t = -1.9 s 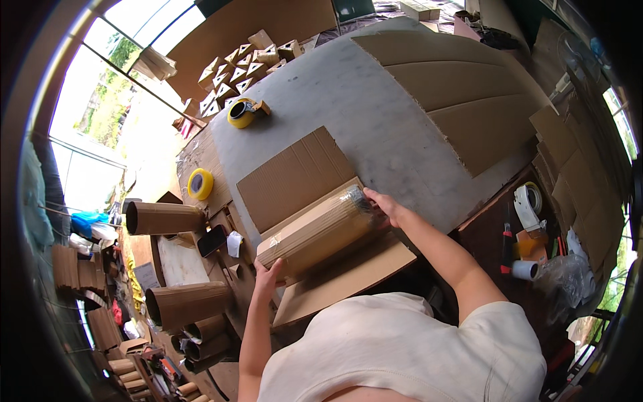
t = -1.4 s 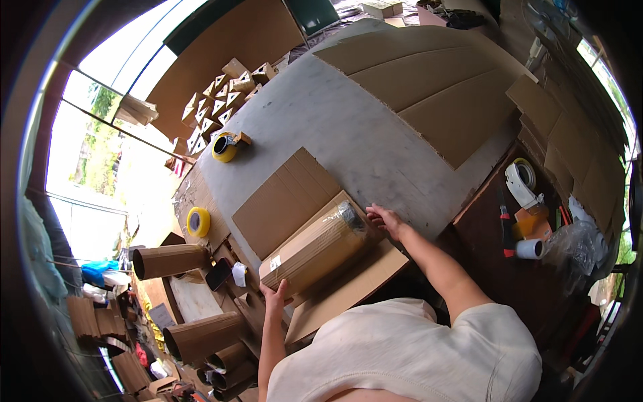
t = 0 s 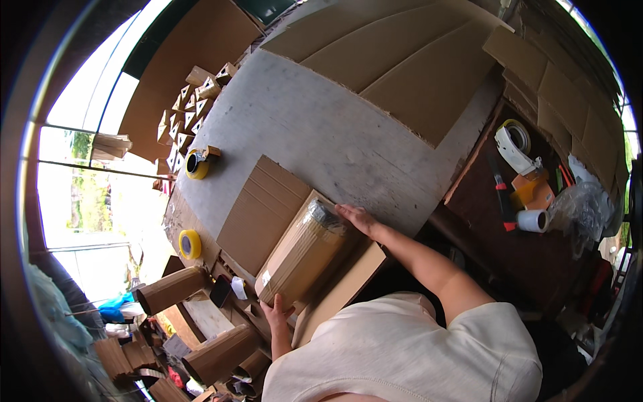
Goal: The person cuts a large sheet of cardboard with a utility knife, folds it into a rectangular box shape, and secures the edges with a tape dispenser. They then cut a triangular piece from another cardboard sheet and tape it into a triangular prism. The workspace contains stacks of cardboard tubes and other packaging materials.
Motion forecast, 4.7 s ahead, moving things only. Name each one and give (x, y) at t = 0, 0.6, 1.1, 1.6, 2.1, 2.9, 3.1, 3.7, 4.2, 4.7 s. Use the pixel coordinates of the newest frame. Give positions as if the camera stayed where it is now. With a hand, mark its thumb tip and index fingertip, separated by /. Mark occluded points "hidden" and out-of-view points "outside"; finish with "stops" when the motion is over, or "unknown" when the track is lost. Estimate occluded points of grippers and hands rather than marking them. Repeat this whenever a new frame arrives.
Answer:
creased cardboard box sheet: (294, 246) (282, 250) (264, 240) (271, 247) (287, 265) (298, 296) (297, 290) (293, 268) (290, 265) (307, 284)
left hand: (277, 293)/(267, 291) (330, 321)/(314, 301) (316, 278)/(290, 265) (314, 276)/(292, 265) (314, 274)/(279, 256) (307, 305)/(287, 282) (306, 297)/(284, 278) (305, 278)/(282, 266) (310, 271)/(290, 260) (298, 280)/(281, 258)
right hand: (336, 207)/(336, 207) (366, 265)/(351, 242) (289, 185)/(279, 163) (267, 196)/(261, 194) (331, 248)/(303, 226) (327, 276)/(313, 245) (321, 267)/(312, 239) (299, 232)/(295, 215) (292, 220)/(306, 222) (282, 247)/(289, 246)

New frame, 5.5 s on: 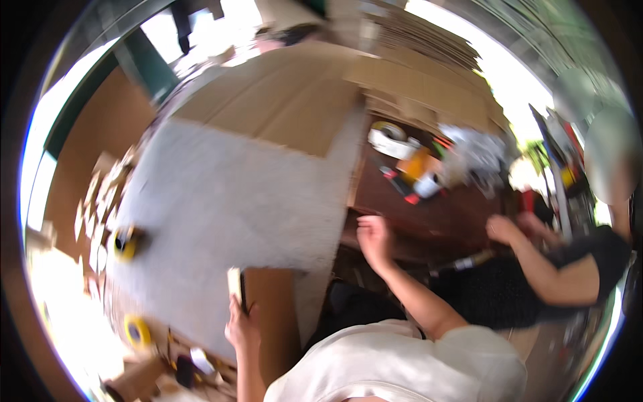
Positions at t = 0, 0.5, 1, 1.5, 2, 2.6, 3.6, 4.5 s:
creased cardboard box sheet: (266, 317) (245, 338) (238, 327) (239, 330) (241, 330) (254, 329) (259, 316) (238, 328)
yellow tape dispenser: (128, 242) (128, 242) (128, 242) (137, 243) (241, 197) (268, 204) (281, 214) (262, 271)
left hand: (257, 305)/(232, 292) (265, 297)/(240, 290) (263, 295)/(243, 291) (254, 306)/(239, 296) (259, 300)/(239, 296) (261, 301)/(241, 300) (255, 300)/(238, 297) (229, 284)/(238, 270)
right hand: (363, 229)/(363, 221) (238, 285)/(227, 276) (152, 234)/(142, 229) (139, 252)/(140, 250) (225, 213)/(231, 201) (238, 282)/(242, 279) (291, 224)/(292, 210) (267, 250)/(274, 257)

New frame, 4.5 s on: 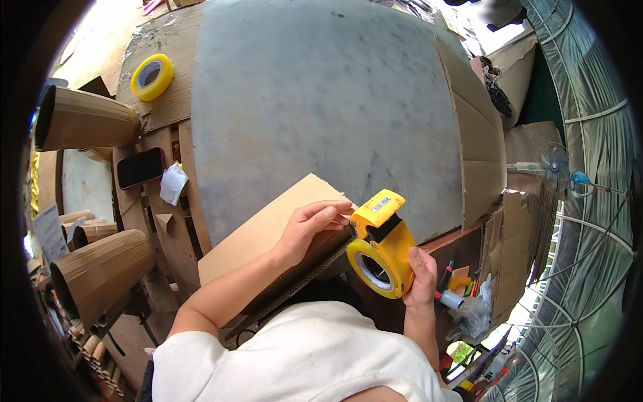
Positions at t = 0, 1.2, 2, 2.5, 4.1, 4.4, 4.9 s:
yellow tape dispenser: (382, 247) (378, 269) (370, 266) (367, 267) (369, 281) (365, 272) (359, 283)
left hand: (337, 213)/(350, 208) (319, 198)/(326, 203) (323, 197)/(314, 191) (331, 215)/(331, 185) (316, 231)/(320, 205) (334, 217)/(309, 208) (330, 224)/(303, 194)
right hand: (416, 248)/(395, 245) (388, 307)/(393, 272) (382, 307)/(376, 268) (376, 303)/(376, 266) (354, 287)/(361, 265) (344, 277)/(351, 255) (342, 289)/(345, 268)

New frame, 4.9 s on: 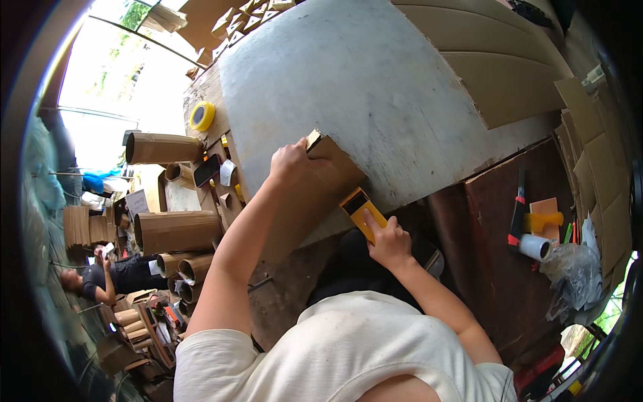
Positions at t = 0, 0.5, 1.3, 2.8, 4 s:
creased cardboard box sheet: (306, 196) (292, 197) (250, 193) (285, 196) (296, 198)
yellow tape dispenser: (366, 216) (366, 198) (281, 220) (290, 230) (321, 225)
left hand: (330, 163)/(305, 147) (343, 164)/(317, 147) (266, 183)/(276, 190) (286, 210)/(284, 178) (307, 201)/(285, 183)
right hand: (373, 237)/(365, 209) (369, 217)/(374, 204) (297, 252)/(274, 219) (306, 260)/(287, 227) (322, 246)/(327, 237)

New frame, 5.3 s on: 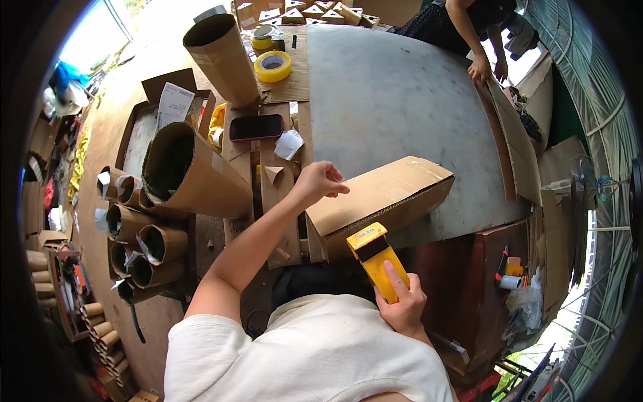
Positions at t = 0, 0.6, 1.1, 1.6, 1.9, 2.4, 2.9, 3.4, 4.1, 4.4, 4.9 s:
creased cardboard box sheet: (377, 201) (384, 205) (379, 202) (376, 198) (383, 201) (383, 201) (383, 201) (383, 201) (383, 201) (375, 204) (394, 194)
yellow tape dispenser: (380, 261) (368, 250) (365, 268) (366, 271) (436, 279) (467, 226) (481, 179) (460, 164) (443, 172) (439, 181) (438, 189)
left hand: (347, 188)/(339, 182) (334, 244)/(344, 203) (351, 228)/(327, 209) (348, 227)/(329, 206) (398, 218)/(379, 207) (427, 173)/(421, 179) (405, 137)/(402, 152) (425, 145)/(426, 149) (393, 155)/(391, 161) (382, 179)/(373, 184) (431, 204)/(411, 169)
right hand: (380, 291)/(387, 265) (369, 277)/(376, 253) (363, 287)/(369, 266) (348, 268)/(357, 262) (433, 290)/(447, 260) (468, 250)/(477, 215) (482, 194)/(484, 164) (472, 173)/(456, 147) (452, 174)/(436, 150) (447, 182)/(432, 159) (447, 189)/(429, 168)

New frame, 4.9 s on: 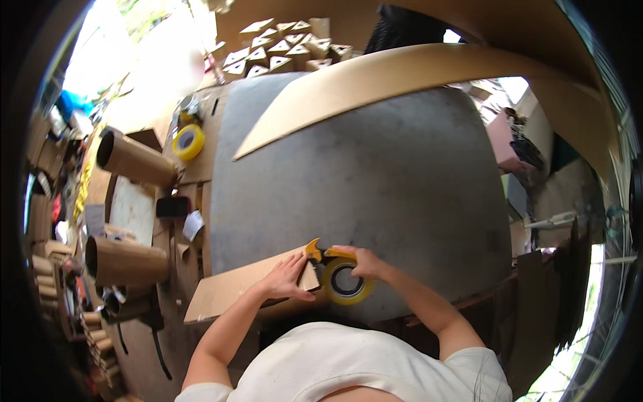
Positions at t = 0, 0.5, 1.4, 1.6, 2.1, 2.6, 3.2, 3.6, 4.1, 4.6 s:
creased cardboard box sheet: (256, 289) (263, 293) (279, 298) (264, 293) (262, 296) (261, 293) (262, 292) (272, 296) (252, 301) (266, 285)
yellow tape dispenser: (342, 273) (336, 265) (335, 257) (343, 266) (340, 269) (337, 273) (336, 277) (337, 262) (341, 264) (334, 246)
left hand: (313, 298)/(306, 251) (313, 285)/(309, 241) (315, 282)/(325, 239) (320, 285)/(324, 244) (315, 289)/(320, 250) (314, 292)/(322, 247) (317, 296)/(312, 256) (323, 287)/(308, 251) (319, 295)/(308, 259) (319, 271)/(289, 230)
right hand: (353, 274)/(335, 248) (350, 267)/(329, 242) (349, 263)/(335, 237) (357, 270)/(339, 245) (352, 275)/(336, 249) (348, 278)/(337, 251) (348, 279)/(332, 255) (349, 261)/(328, 243) (352, 265)/(333, 245) (345, 245)/(327, 229)

